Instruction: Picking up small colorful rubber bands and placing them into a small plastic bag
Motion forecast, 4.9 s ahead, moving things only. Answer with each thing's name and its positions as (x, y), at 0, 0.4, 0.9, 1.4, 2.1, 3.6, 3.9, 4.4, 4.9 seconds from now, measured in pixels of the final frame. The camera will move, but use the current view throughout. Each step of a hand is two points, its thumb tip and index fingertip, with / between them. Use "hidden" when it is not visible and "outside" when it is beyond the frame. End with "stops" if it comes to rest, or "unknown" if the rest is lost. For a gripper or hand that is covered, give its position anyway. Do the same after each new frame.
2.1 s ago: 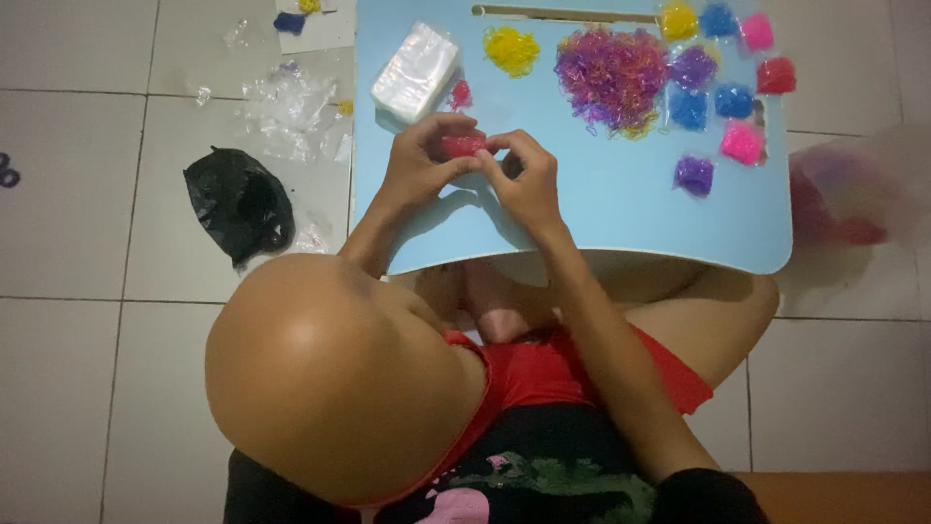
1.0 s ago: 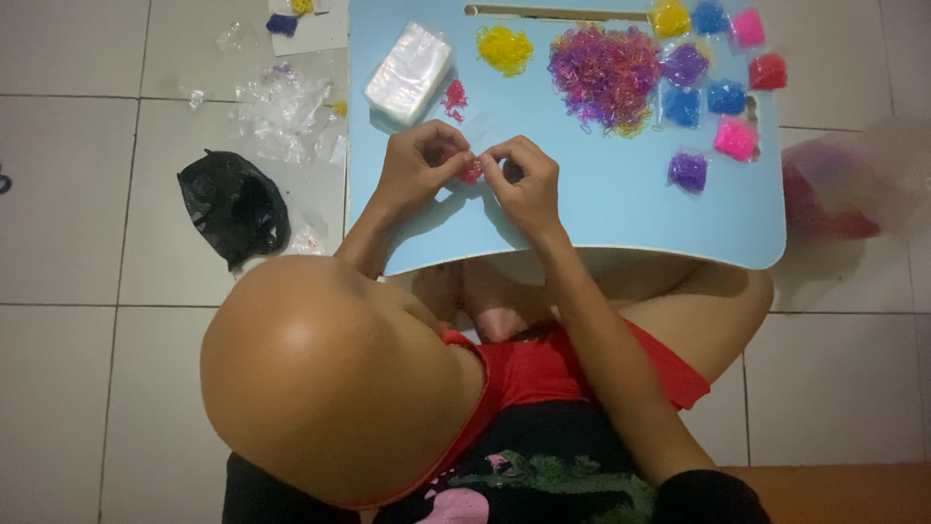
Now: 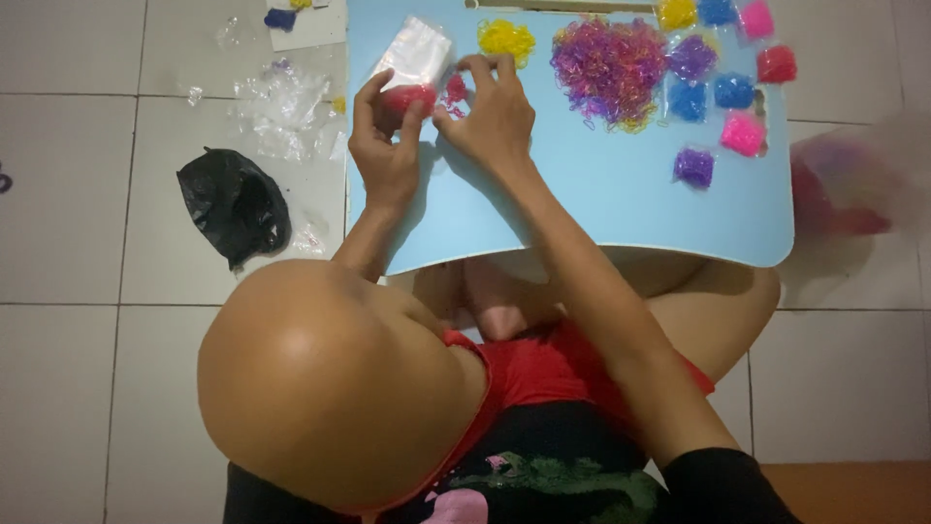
small clear plastic bag of red rubber bands: (410, 100) (414, 103) (429, 109) (430, 110) (489, 158) (491, 168) stops
small clump of red rubber bands: (457, 95) (462, 104) (476, 124) (517, 149) (571, 184) stops
left hand: (420, 104)/(391, 75) (423, 103)/(400, 78) (439, 111)/(419, 84) (439, 112)/(421, 84) (488, 165)/(485, 141) (488, 174)/(487, 150) stops
right hand: (434, 109)/(458, 70) (451, 101)/(452, 96) (477, 99)/(468, 97) (466, 125)/(470, 128) (583, 184)/(580, 173) (579, 158)/(579, 154) (555, 153)/(559, 147) (552, 158)/(543, 154) (506, 181)/(509, 189)

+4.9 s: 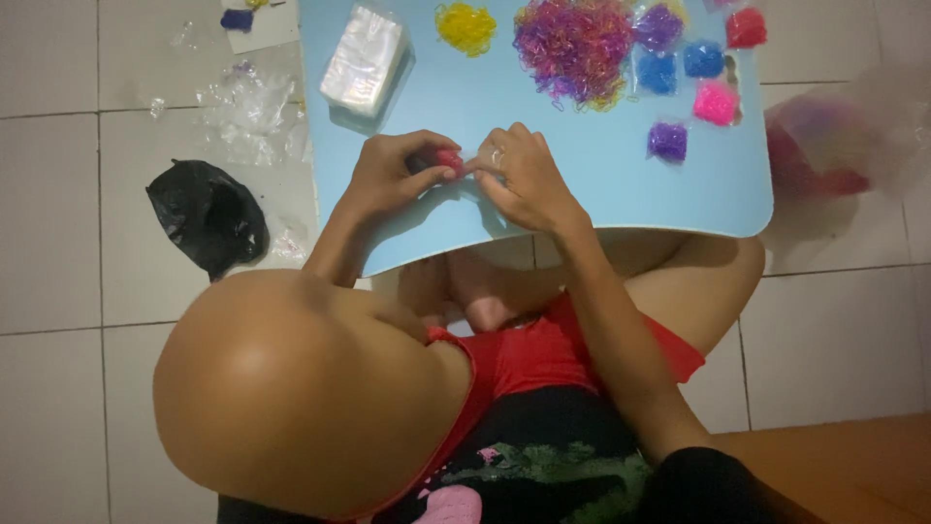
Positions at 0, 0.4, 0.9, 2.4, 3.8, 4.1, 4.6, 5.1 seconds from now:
right hand: (474, 174)/(479, 181) (470, 174)/(465, 176) (451, 170)/(442, 168) (474, 155)/(475, 165) (501, 155)/(505, 154) (494, 148)/(501, 144) (496, 183)/(485, 171) (479, 179)/(476, 185)

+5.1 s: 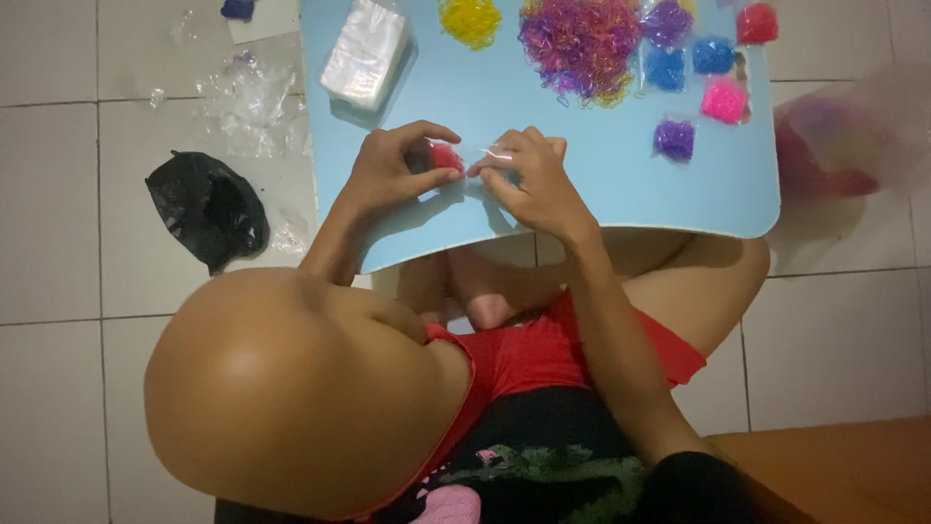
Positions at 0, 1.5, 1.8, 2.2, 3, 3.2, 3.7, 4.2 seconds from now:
small clear plastic bag of red rubber bands: (452, 159) (454, 152) (455, 152) (453, 151) (453, 157) (453, 159) (467, 151) (476, 149)
left hand: (458, 176)/(458, 138) (455, 173)/(454, 139) (456, 172)/(454, 138) (457, 172)/(453, 138) (455, 176)/(452, 141) (456, 176)/(454, 144) (456, 169)/(448, 131) (403, 170)/(396, 130)
right hand: (482, 175)/(479, 181) (543, 166)/(543, 162) (546, 157)/(547, 157) (545, 153)/(547, 152) (519, 165)/(499, 166) (488, 189)/(482, 174) (484, 154)/(491, 168) (494, 151)/(501, 165)

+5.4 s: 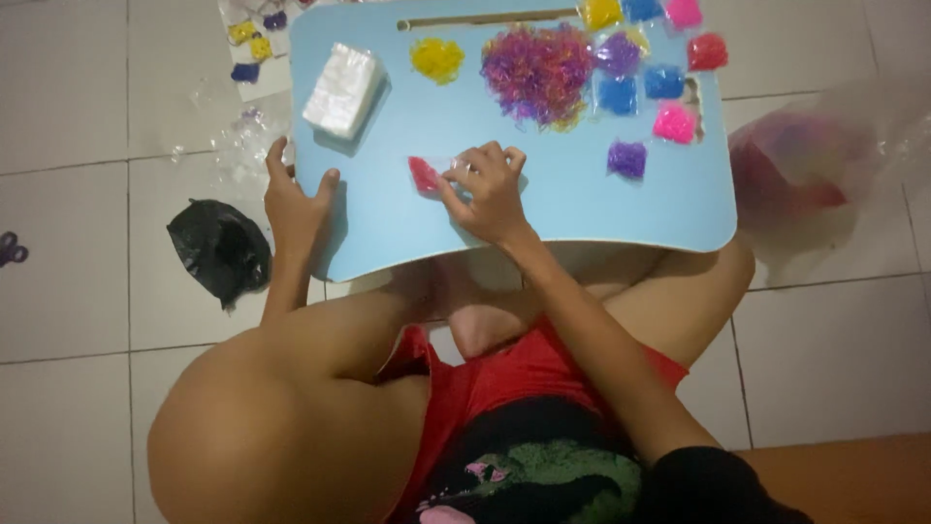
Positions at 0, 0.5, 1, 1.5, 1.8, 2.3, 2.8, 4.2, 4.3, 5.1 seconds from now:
small clear plastic bag of red rubber bands: (426, 176) (418, 175) (426, 187) (428, 191) (425, 192) (419, 195) stops
left hand: (334, 171)/(281, 138) (387, 190)/(372, 142) (438, 211)/(436, 175) (438, 212)/(442, 178) (435, 209)/(436, 182) (432, 212)/(435, 185) (436, 213)/(436, 187) (439, 218)/(439, 183) (438, 217)/(437, 185) (434, 207)/(425, 156)
right hand: (436, 179)/(447, 184) (430, 182)/(435, 182) (438, 185)/(447, 184) (437, 195)/(441, 200) (436, 193)/(442, 190) (428, 204)/(433, 203) (432, 202)/(436, 200) (439, 190)/(453, 195) (446, 185)/(455, 188) (512, 178)/(513, 179)

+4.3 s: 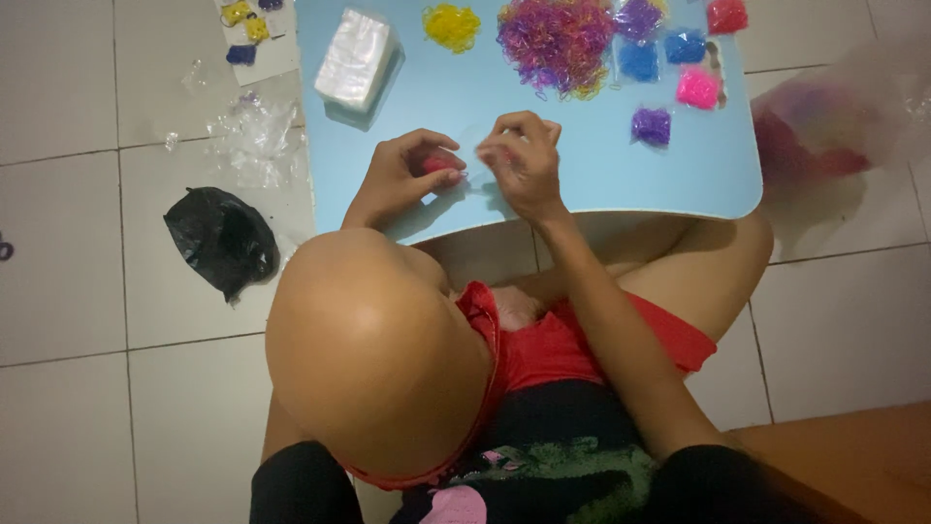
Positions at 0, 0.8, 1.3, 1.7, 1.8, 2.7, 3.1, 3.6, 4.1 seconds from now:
left hand: (462, 186)/(461, 151) (458, 175)/(449, 119) (458, 177)/(457, 139) (458, 175)/(457, 140) stops
right hand: (475, 148)/(481, 153) (535, 147)/(536, 148) (544, 137)/(545, 138) (514, 127)/(515, 127) (504, 131)/(506, 131) (461, 164)/(472, 179) (460, 157)/(460, 154) (457, 162)/(467, 173) (452, 159)/(471, 171)

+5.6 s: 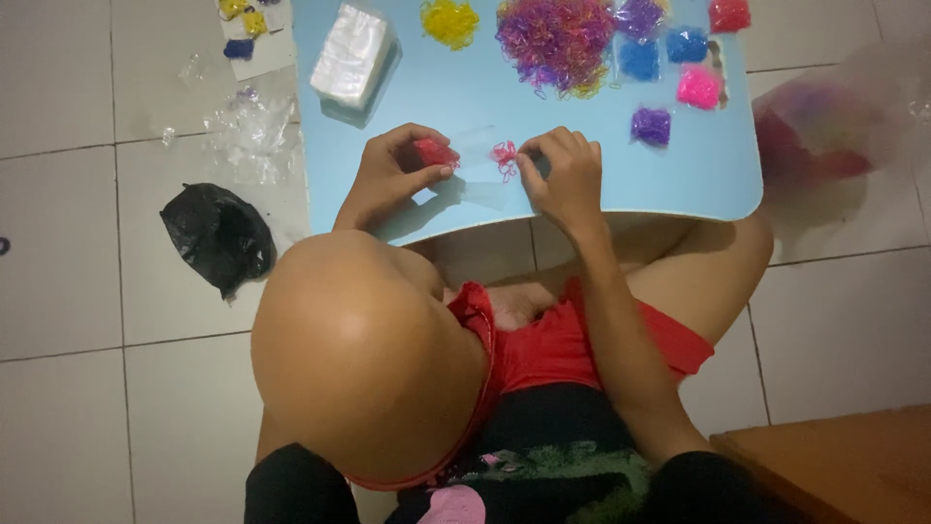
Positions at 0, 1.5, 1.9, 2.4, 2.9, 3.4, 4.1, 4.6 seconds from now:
right hand: (519, 156)/(522, 155) (521, 151)/(525, 152) (494, 145)/(499, 147) (503, 153)/(504, 154) (497, 149)/(499, 147) (485, 153)/(485, 149) (464, 186)/(458, 171) (512, 139)/(504, 128)

